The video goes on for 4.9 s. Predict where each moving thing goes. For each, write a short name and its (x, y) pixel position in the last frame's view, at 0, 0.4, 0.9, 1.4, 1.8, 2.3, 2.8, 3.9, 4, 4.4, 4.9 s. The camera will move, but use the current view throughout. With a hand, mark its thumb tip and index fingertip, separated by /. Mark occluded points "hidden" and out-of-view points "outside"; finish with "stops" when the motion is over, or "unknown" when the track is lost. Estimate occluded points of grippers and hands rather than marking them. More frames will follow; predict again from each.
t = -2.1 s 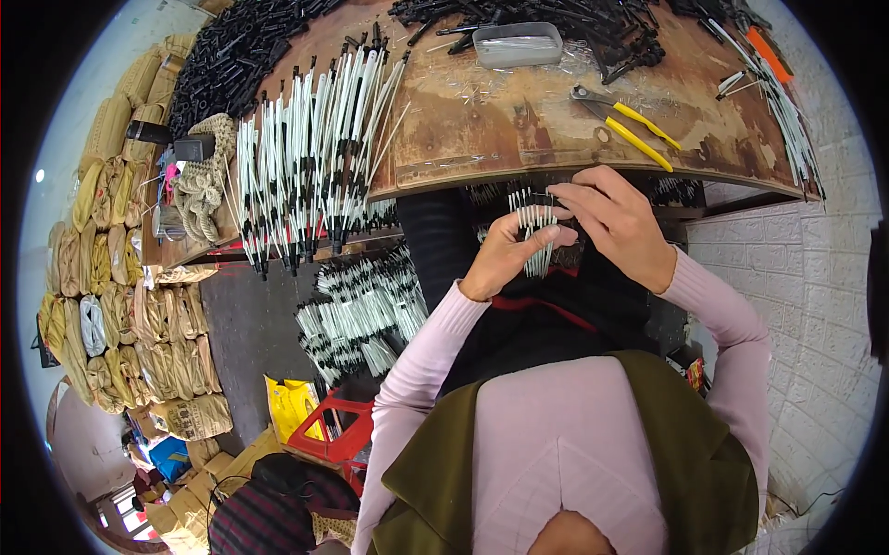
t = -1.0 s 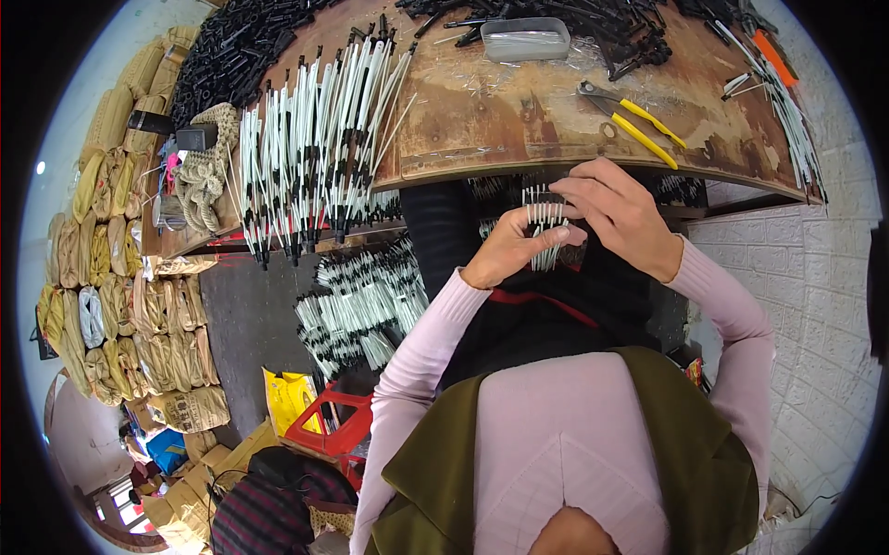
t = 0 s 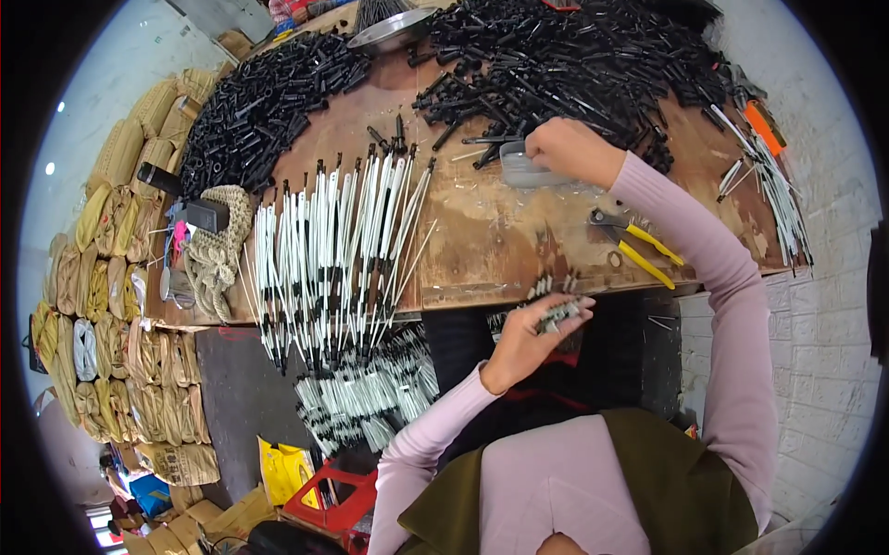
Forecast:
bundle of white umbrella ribs: (556, 308) (548, 289) (537, 300) (539, 300) (541, 300) stops
thin metal wire: hidden (549, 151) hidden hidden hidden hidden (569, 268) (568, 276) (570, 276) (562, 284) (543, 289)
right hand: (542, 159)/(540, 154) (557, 163)/(554, 157) (613, 296)/(578, 270) (611, 298)/(575, 269) (612, 288)/(591, 269) (615, 286)/(600, 270) (603, 278)/(587, 264) (601, 282)/(588, 272) (600, 283)/(588, 273) (604, 293)/(595, 273) (601, 296)/(588, 273)

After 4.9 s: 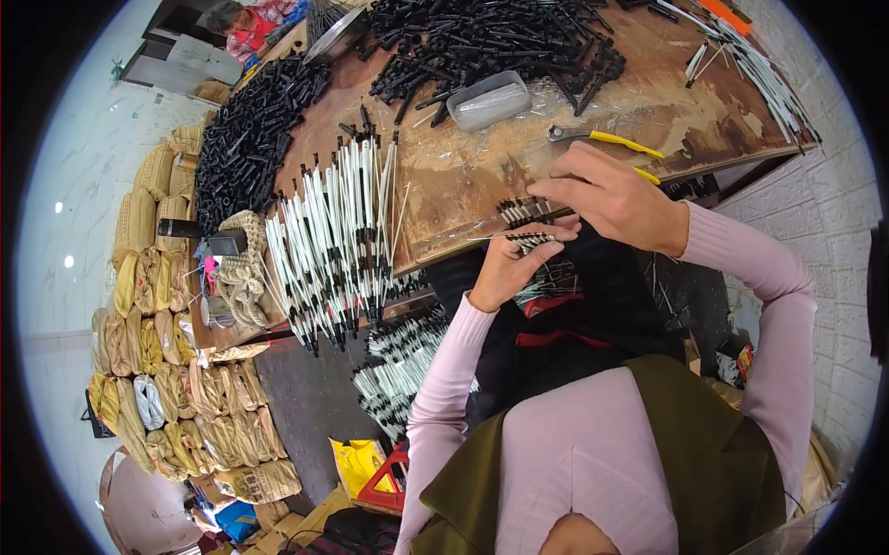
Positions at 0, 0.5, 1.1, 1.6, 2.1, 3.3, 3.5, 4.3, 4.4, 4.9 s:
right hand: (569, 208)/(540, 187) (567, 204)/(542, 187) (570, 197)/(536, 184) (566, 192)/(538, 182) (561, 194)/(538, 182) (560, 193)/(541, 185) (563, 195)/(543, 183) (561, 202)/(541, 184) (559, 204)/(540, 187) (555, 195)/(528, 184)

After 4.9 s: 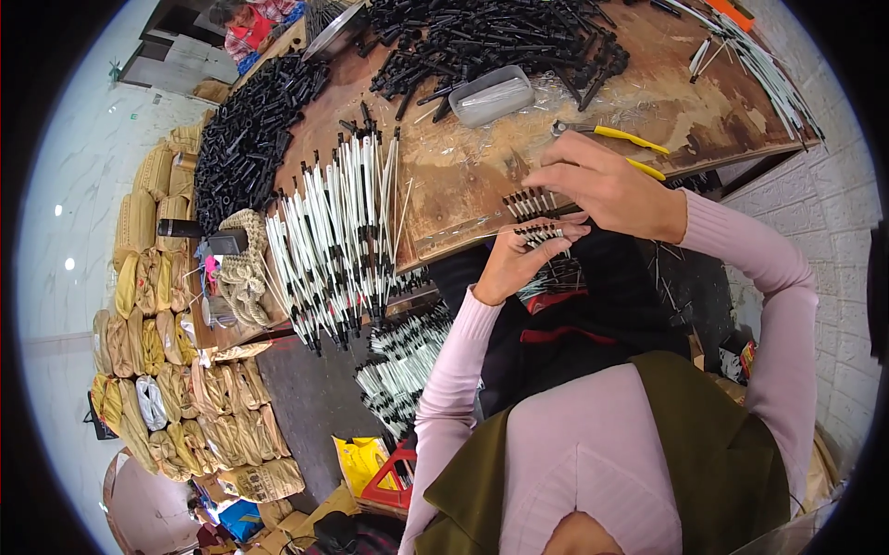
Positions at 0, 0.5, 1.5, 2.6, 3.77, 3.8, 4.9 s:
bundle of white umbrella ribs: (536, 223) (544, 230) (533, 286) (498, 223) (522, 218) (523, 221) (526, 225)
thin metal wire: hidden hidden (539, 343) (459, 212) (554, 242) (552, 244) (556, 260)
left hand: (566, 243)/(578, 232) (574, 253)/(587, 240) (554, 330)/(579, 307) (526, 260)/(468, 222) (542, 246)/(538, 198) stops
right hand: (562, 192)/(534, 181) (557, 149)/(522, 128) (565, 243)/(517, 271) (489, 224)/(485, 214) (482, 83)/(482, 81) (485, 90)/(484, 87) (557, 162)/(532, 149)

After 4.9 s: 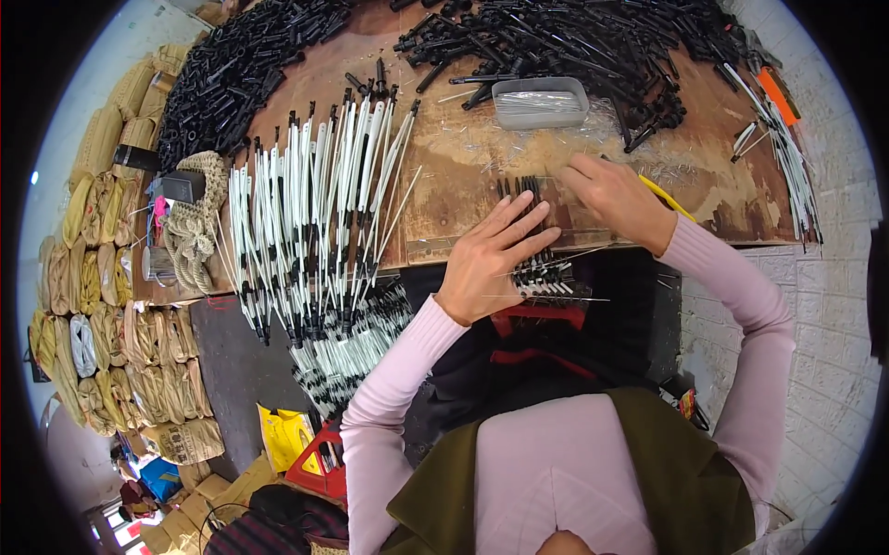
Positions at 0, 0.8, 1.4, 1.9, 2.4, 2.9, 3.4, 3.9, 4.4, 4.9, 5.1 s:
bundle of white umbrella ribs: (535, 253) (540, 251) (542, 250) (544, 248) (544, 247) (543, 247) (546, 253) (566, 313) (550, 320) (553, 303) (554, 308)
thin metal wire: (558, 298) (578, 283) (578, 277) (588, 278) (587, 275) (585, 273) hidden hidden hidden hidden hidden
left hand: (549, 279)/(558, 231) (540, 279)/(570, 226) (540, 277)/(572, 228) (544, 277)/(570, 229) (544, 275)/(570, 227) (548, 275)/(569, 226) (548, 268)/(558, 222) (577, 341)/(583, 306) (552, 341)/(548, 321) (621, 120)/(624, 102) (630, 124)/(630, 98)
right hand: (582, 192)/(561, 172) (563, 191)/(537, 173) (559, 191)/(531, 168) (569, 188)/(558, 174) (581, 186)/(566, 171) (572, 190)/(558, 175) (539, 301)/(518, 236) (551, 314)/(538, 283) (539, 302)/(530, 285) (536, 293)/(526, 271) (537, 295)/(527, 276)

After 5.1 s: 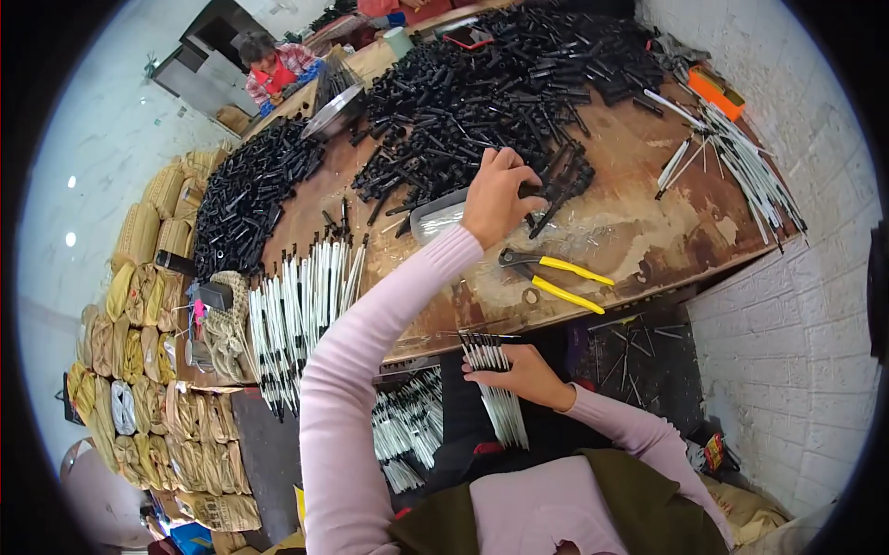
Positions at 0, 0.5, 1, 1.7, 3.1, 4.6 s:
bundle of white umbrella ribs: (496, 388) (495, 395) (485, 408) stops
black plastic umbrella hub: (529, 190) (485, 263) (437, 341) (439, 335) (432, 336) (433, 346)
thin metal wire: (489, 334) (477, 329) (475, 346) stops
left hand: (538, 207)/(531, 184) (404, 351)/(405, 335) (427, 350)/(430, 319) (427, 345)/(430, 318) (424, 348)/(424, 318) (439, 367)/(425, 343)
right hand: (476, 379)/(471, 364) (477, 380)/(469, 364) (470, 394)/(462, 378) (471, 391)/(463, 375) (467, 395)/(458, 378) (461, 395)/(454, 381)

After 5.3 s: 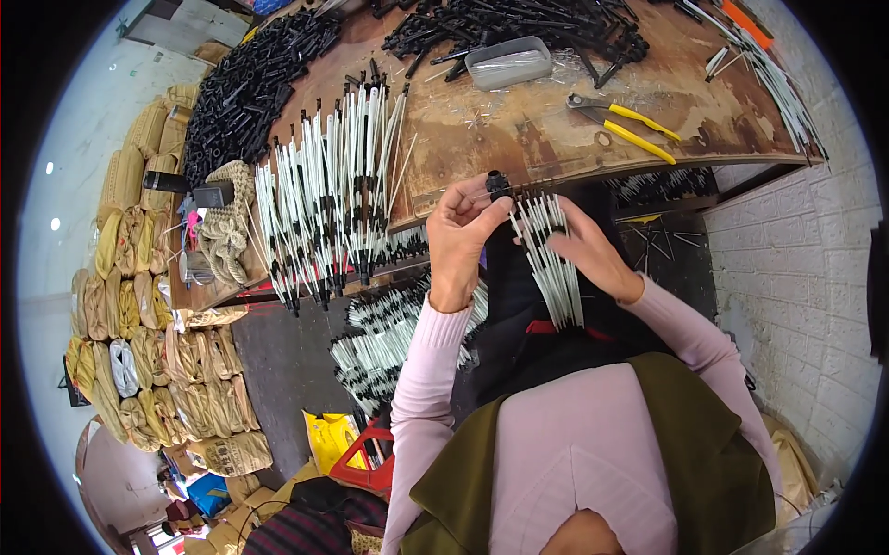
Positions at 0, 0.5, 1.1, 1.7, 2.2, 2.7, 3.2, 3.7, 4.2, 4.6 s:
bundle of white umbrella ribs: (550, 257) (555, 260) (553, 265) (556, 271) (549, 272) (546, 281) (547, 296) (545, 289) (550, 284) (545, 280)
black plastic umbrella hub: (497, 186) (509, 183) (508, 186) (513, 197) (503, 203) (504, 221) (508, 236) (497, 231) (509, 220) (493, 219)
thin metal wire: (542, 185) hidden hidden (545, 182) (535, 186) (536, 199) (534, 212) (528, 214) (537, 208) hidden
left hand: (505, 203)/(490, 179) (515, 206)/(498, 176) (512, 208)/(497, 179) (505, 217)/(504, 185) (494, 217)/(503, 187) (494, 236)/(508, 202) (501, 242)/(490, 197) (506, 240)/(493, 224) (517, 233)/(528, 217) (515, 227)/(508, 206)
right hand: (542, 239)/(533, 201) (549, 239)/(542, 214) (547, 237)/(539, 215) (552, 236)/(540, 232) (543, 242)/(536, 239) (538, 256)/(529, 252) (543, 274)/(531, 270) (540, 273)/(535, 264) (540, 268)/(540, 268) (546, 269)/(541, 253)

